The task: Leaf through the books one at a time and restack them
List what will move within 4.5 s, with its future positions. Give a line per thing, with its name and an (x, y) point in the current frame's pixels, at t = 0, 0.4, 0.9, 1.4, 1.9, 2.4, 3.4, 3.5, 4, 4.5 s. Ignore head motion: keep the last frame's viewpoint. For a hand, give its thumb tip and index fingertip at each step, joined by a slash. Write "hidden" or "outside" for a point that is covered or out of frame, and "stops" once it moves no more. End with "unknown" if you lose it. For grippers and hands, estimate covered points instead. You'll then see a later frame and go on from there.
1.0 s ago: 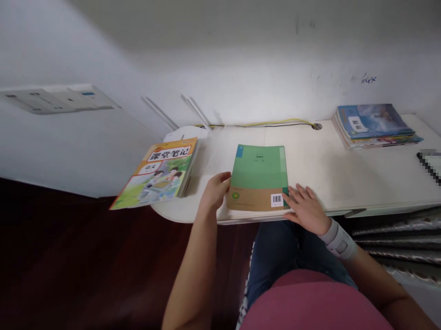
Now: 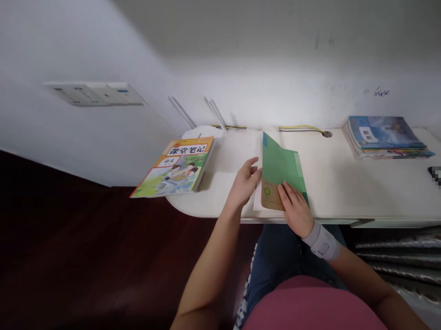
green biology textbook: (281, 176) (288, 169) (284, 173) (291, 167) (260, 178) (262, 181) (266, 179) (266, 179) (277, 179) (279, 179)
left hand: (261, 166)/(258, 158) (243, 168)/(235, 158) (234, 138)/(219, 122) (207, 153)/(212, 151) (212, 181)/(213, 171) (240, 192)/(237, 192) (247, 181)/(245, 177) (262, 186)/(261, 172) (324, 202)/(319, 185) (320, 204)/(320, 190)
right hand: (286, 205)/(278, 185) (296, 201)/(295, 179) (294, 205)/(288, 183) (300, 199)/(304, 179) (265, 200)/(256, 187) (281, 210)/(286, 190) (288, 210)/(291, 195) (288, 210)/(290, 196) (323, 206)/(328, 198) (326, 204)/(329, 188)

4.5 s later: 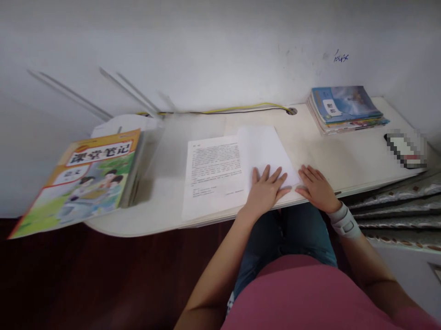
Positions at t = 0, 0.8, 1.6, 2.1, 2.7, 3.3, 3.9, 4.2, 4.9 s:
green biology textbook: (239, 171) (242, 173) (244, 172) (247, 171) (250, 171) (250, 170) (252, 171) stops
left hand: (289, 191)/(289, 175) (294, 202)/(298, 184) (299, 183)/(287, 162) unknown
right hand: (296, 189)/(297, 171) (304, 180)/(309, 164) (297, 159)/(299, 143) unknown

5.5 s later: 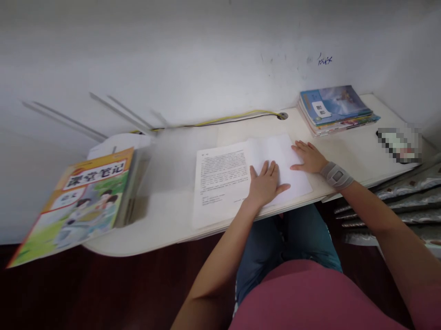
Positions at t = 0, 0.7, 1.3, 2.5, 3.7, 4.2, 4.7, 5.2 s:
green biology textbook: (249, 177) (255, 175) (254, 175) (257, 169) (262, 178) stops
left hand: (290, 181)/(279, 165) (294, 180)/(283, 162) (295, 180)/(284, 162) (239, 181)/(225, 170) (221, 195)/(212, 182) stops
right hand: (291, 168)/(292, 147) (290, 168)/(292, 146) (292, 168)/(294, 148) (282, 187)/(279, 173) (263, 195)/(267, 173) (268, 192)/(274, 168) (264, 187)/(275, 165) (253, 156)/(258, 146)

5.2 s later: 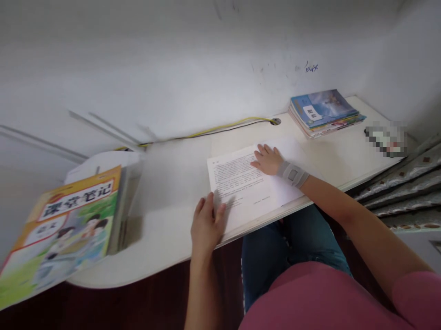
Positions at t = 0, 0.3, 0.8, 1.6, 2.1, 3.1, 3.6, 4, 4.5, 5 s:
green biology textbook: (262, 182) (263, 182) (264, 184) (257, 180) (292, 164) (290, 167) (291, 167) (287, 168) (283, 171) (281, 173)
clear plastic book sleeve: hidden hidden hidden hidden (245, 191) (242, 183) (243, 182) (239, 183) (232, 187) (233, 190)
left hand: (222, 204)/(213, 194) (221, 204)/(213, 195) (211, 209)/(209, 202) (224, 193)/(229, 194) (281, 167)/(277, 163) (272, 188)/(269, 181) (276, 189)/(270, 181) (261, 191)/(254, 177) (233, 193)/(222, 182) (242, 196)/(227, 183)
right hand: (252, 162)/(255, 152) (260, 160)/(257, 152) (257, 198)/(256, 181) (261, 195)/(258, 180) (314, 143)/(291, 155) (314, 156)/(308, 157) (319, 154)/(307, 151) (267, 186)/(258, 171) (253, 194)/(249, 182) (250, 207)/(247, 193)

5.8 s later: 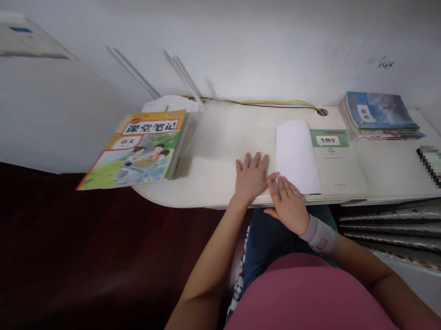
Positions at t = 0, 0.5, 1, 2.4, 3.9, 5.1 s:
clear plastic book sleeve: (269, 162) (267, 162) (267, 162) (269, 160) (264, 162) (260, 165)
left hand: (276, 173)/(266, 156) (276, 172)/(265, 156) (274, 159)/(268, 147) (272, 128)/(276, 128) (297, 142)/(283, 135) (243, 188)/(244, 177)
right hand: (265, 212)/(269, 183) (265, 216)/(265, 190) (282, 187)/(281, 175) (280, 187)/(281, 176) (280, 187)/(281, 178) (273, 200)/(285, 174)

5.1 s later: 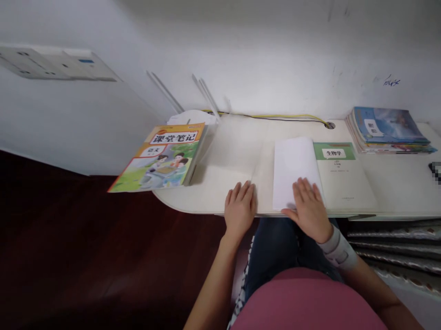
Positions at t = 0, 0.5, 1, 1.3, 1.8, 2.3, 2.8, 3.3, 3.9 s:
clear plastic book sleeve: (269, 174) (266, 175) (265, 174) (268, 176) (268, 176) (268, 176) (268, 176) (269, 176) (287, 168)
left hand: (252, 196)/(254, 185) (252, 196)/(254, 185) (257, 200)/(259, 183) (320, 199)/(306, 178) (319, 202)/(302, 182) (315, 207)/(295, 188) (311, 205)/(294, 186) (255, 211)/(256, 197) (297, 185)/(271, 162)
right hand: (281, 210)/(293, 184) (299, 203)/(303, 178) (300, 204)/(302, 183) (317, 194)/(311, 177) (326, 186)/(325, 174) (325, 185)/(324, 174) (325, 184)/(325, 172) (301, 213)/(308, 186) (330, 203)/(318, 194)

